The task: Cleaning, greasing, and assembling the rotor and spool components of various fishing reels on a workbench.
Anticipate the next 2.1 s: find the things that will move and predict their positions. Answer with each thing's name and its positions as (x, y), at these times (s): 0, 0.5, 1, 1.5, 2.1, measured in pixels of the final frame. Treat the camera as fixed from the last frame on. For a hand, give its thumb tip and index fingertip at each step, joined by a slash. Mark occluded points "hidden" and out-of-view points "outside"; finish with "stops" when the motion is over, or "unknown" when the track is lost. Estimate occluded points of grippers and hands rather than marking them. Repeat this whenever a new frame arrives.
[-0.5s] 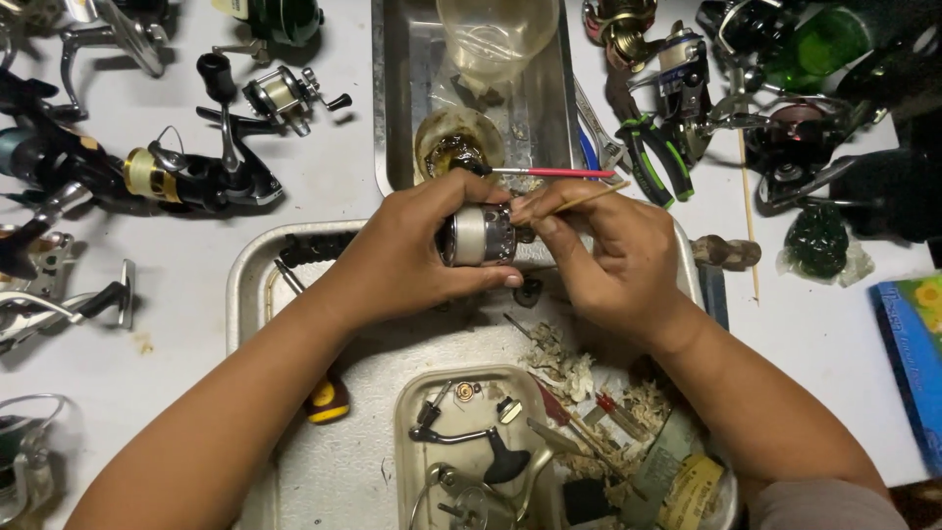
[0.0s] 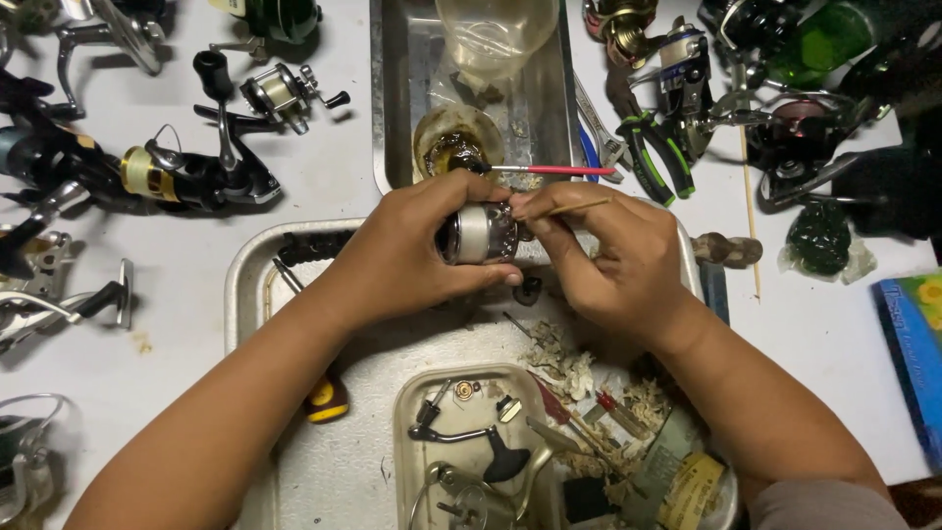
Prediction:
silver reel spool with white line: (480, 234) (473, 223) (468, 220) (463, 217) (470, 213)
thin wooden stick: (567, 208) (569, 209) (575, 190) (562, 212) (577, 193)
left hand: (514, 286)/(503, 205) (503, 232)/(495, 194) (499, 212)/(493, 191) (496, 202)/(500, 196) (498, 214)/(494, 190)

